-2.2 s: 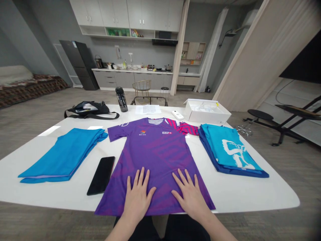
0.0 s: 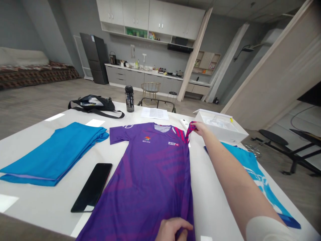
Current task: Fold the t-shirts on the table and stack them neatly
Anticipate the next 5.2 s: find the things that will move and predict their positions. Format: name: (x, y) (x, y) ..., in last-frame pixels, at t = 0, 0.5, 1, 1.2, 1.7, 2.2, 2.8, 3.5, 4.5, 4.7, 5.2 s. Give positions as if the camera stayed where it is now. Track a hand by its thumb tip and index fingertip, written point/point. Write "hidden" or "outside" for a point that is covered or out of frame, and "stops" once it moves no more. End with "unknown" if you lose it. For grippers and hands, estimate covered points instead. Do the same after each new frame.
purple t-shirt with pink sleeve: (148, 182) (148, 179) (146, 178) (146, 178) (145, 178) (146, 179) (146, 182) (139, 182) (152, 181) (152, 177) (162, 178)
right hand: (189, 124)/(192, 123) (162, 124)/(164, 122) (166, 131)/(166, 129) (168, 135)/(171, 132) (167, 137)/(171, 134) (168, 137)/(171, 133) (137, 138)/(135, 136) (108, 142)/(113, 139) (140, 128)/(141, 130) (142, 124)/(141, 124) (169, 126)/(168, 127)

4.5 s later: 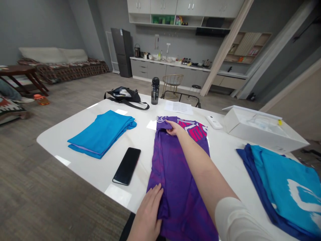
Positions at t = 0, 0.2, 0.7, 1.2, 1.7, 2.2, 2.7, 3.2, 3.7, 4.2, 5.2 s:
purple t-shirt with pink sleeve: (178, 174) (179, 170) (187, 173) (189, 172) (188, 172) (188, 169) (189, 168) (189, 168) (188, 171) (192, 172) (192, 181)
left hand: (150, 218)/(163, 191) (148, 214)/(164, 190) (176, 224)/(193, 204) (171, 222)/(190, 200) (187, 235)/(196, 209) (193, 213)/(196, 193) (195, 206)/(194, 182) (198, 211)/(195, 182) unknown
right hand: (165, 121)/(166, 123) (167, 118)/(167, 117) (196, 122)/(194, 123) (198, 119)/(196, 119) (200, 130)/(200, 124) (202, 128)/(203, 124) (193, 131)/(193, 130) (191, 133)/(193, 127) (187, 156)/(189, 146) (188, 182)/(186, 168) outside

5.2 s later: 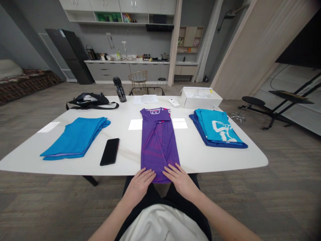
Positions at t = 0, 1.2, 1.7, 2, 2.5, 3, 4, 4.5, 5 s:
purple t-shirt with pink sleeve: (159, 141) (156, 122) (157, 121) (156, 121) (157, 123) (157, 122) (157, 122) (158, 125) (158, 125)
left hand: (147, 180)/(157, 176) (149, 115)/(152, 116) (150, 107)/(150, 108) (149, 109)/(151, 106) (154, 114)/(152, 112) (152, 116)/(151, 113) (158, 133)/(159, 127) (157, 146)/(158, 139) (146, 127)/(145, 122)
right hand: (176, 179)/(162, 172) (162, 116)/(160, 116) (160, 108)/(159, 109) (160, 108)/(161, 103) (158, 112)/(158, 110) (161, 114)/(162, 112) (160, 133)/(159, 127) (165, 142)/(162, 138) (171, 126)/(174, 123)

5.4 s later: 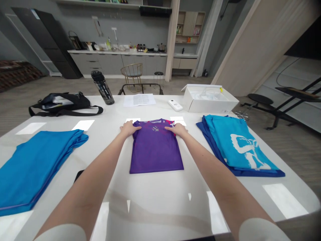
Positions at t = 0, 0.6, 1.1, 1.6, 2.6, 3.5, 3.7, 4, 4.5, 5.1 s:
purple t-shirt with pink sleeve: (156, 146) (156, 144) (177, 145) hidden (241, 147) (235, 148) (237, 147) (236, 144) stops
blue PEAK t-shirt: (38, 164) (38, 164) (38, 164) (38, 164) (38, 164) (38, 164) (38, 164) (38, 164) (38, 164) (29, 163)
left hand: (142, 127)/(134, 123) (144, 124)/(143, 121) (146, 114)/(144, 109) (301, 122)/(261, 113) (212, 118)/(210, 112) (229, 132)/(225, 124) (218, 132)/(217, 124) (180, 135)/(182, 135) (63, 161)/(72, 155) (34, 169)/(40, 169)
right hand: (165, 127)/(173, 128) (167, 125)/(165, 120) (201, 113)/(195, 110) outside (245, 124)/(247, 118) (226, 125)/(226, 119) (225, 127)/(226, 120) (196, 129)/(194, 127) (102, 154)/(102, 155) (53, 156)/(48, 156)

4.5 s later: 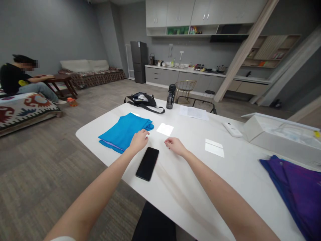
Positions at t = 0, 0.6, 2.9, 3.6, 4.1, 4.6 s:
blue PEAK t-shirt: (125, 131) (124, 129) (204, 179) (198, 176) (199, 178) (204, 174)
left hand: (146, 137)/(149, 135) (131, 133)/(131, 135) (232, 162)/(234, 162) (188, 140)/(189, 133) (198, 135)/(199, 133) (204, 124)/(206, 124)
right hand: (166, 143)/(164, 144) (138, 131)/(135, 129) (231, 213)/(230, 214) (210, 150)/(217, 144) (220, 145)/(220, 144) (252, 157)/(254, 150)

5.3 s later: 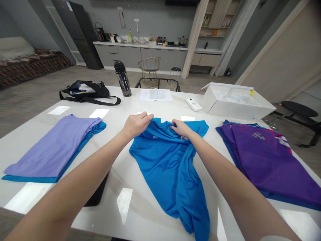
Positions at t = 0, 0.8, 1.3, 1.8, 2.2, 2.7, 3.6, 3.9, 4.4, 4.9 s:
blue PEAK t-shirt: (170, 164) (186, 201) hidden (169, 168) (167, 161) (167, 170) (166, 161) (165, 163) (165, 156) (165, 151)

